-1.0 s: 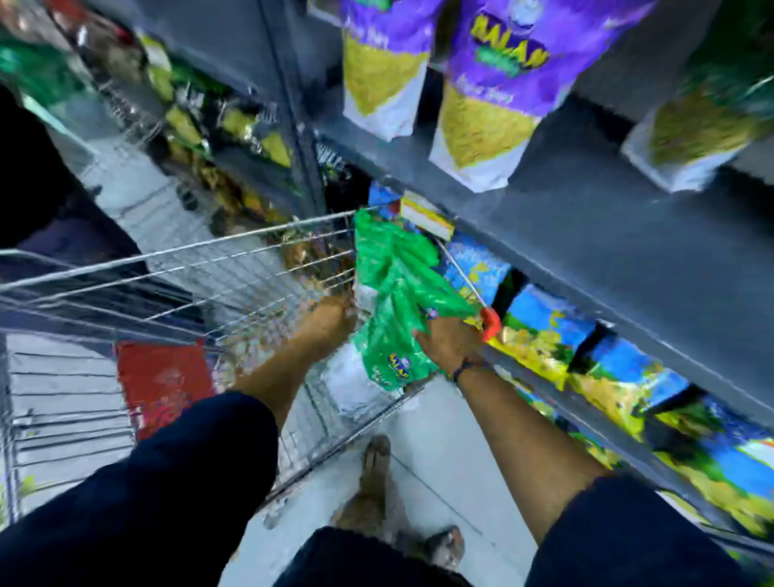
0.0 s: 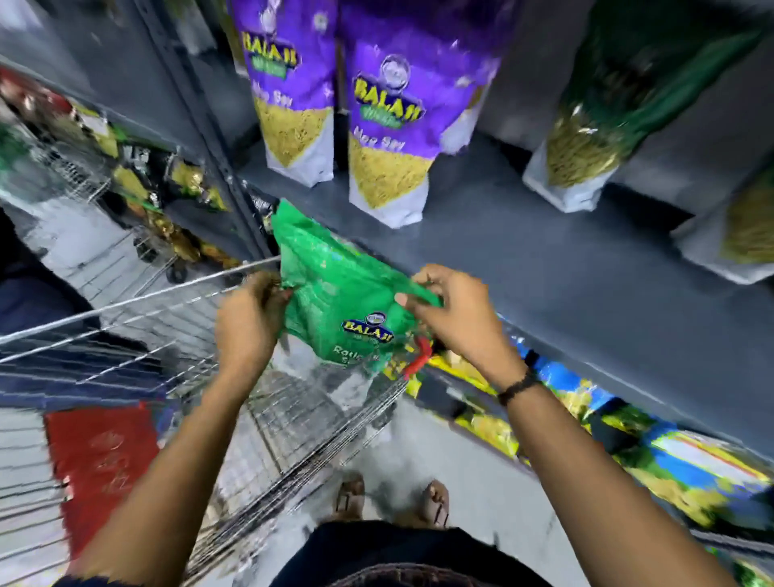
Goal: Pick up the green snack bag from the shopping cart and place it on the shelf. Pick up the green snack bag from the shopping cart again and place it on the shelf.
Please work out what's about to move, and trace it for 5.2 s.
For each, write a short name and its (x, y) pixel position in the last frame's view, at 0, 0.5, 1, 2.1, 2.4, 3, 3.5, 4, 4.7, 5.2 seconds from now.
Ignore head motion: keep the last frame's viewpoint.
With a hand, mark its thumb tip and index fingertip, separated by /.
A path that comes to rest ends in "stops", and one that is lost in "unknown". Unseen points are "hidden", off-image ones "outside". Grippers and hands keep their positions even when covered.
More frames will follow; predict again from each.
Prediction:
green Balaji snack bag: (345, 309) (591, 153) (582, 164) (577, 175) stops
green Balaji snack bag: (321, 288) (321, 288) (321, 288) (353, 330) (350, 329) (364, 300) outside outside outside outside
left hand: (290, 289)/(283, 284) (517, 159)/(502, 159) (480, 161)/(517, 172) (318, 314)/(313, 310) (331, 327)/(325, 322) (318, 285)/(313, 287) (696, 222)/(672, 229) (763, 195)/(744, 214) (746, 249)/(722, 255) (401, 298)/(413, 316)
right hand: (393, 296)/(401, 287) (701, 106)/(691, 115) (587, 226)/(576, 223) (387, 327)/(388, 329) (366, 339)/(377, 335) (400, 298)/(401, 306) outside outside outside (509, 320)/(507, 320)

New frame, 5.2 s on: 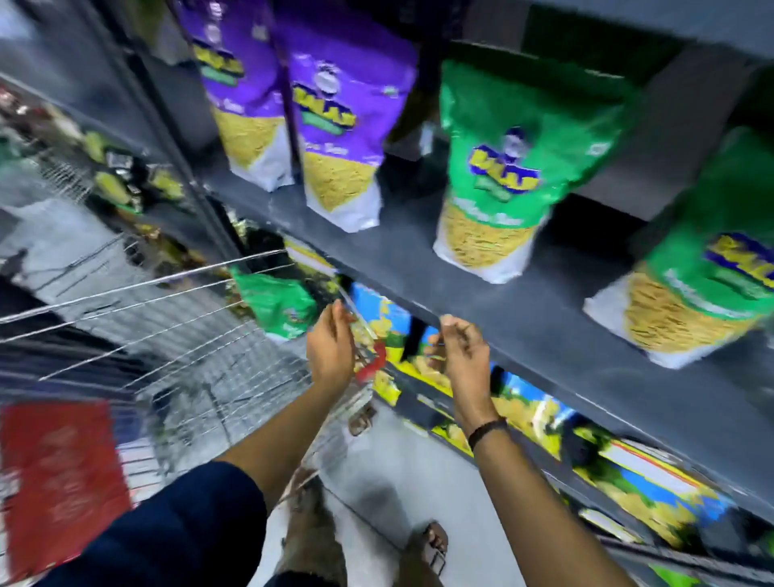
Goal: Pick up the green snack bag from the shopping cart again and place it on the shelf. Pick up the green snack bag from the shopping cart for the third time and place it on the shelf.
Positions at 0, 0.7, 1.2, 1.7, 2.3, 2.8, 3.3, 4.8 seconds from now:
green Balaji snack bag: (708, 266) (708, 266) (708, 266) (708, 266) (708, 266) (708, 266) (708, 266) (728, 258)
green Balaji snack bag: (278, 303) (275, 309) (256, 316) (395, 332) outside outside outside outside
left hand: (339, 301)/(355, 319) (253, 310)/(249, 306) (221, 303)/(222, 299) (347, 294)/(343, 290) outside outside outside (610, 276)/(608, 272)
right hand: (446, 324)/(442, 324) (296, 322)/(306, 319) (292, 305)/(293, 311) (497, 320)/(506, 356) outside outside outside (648, 343)/(679, 318)

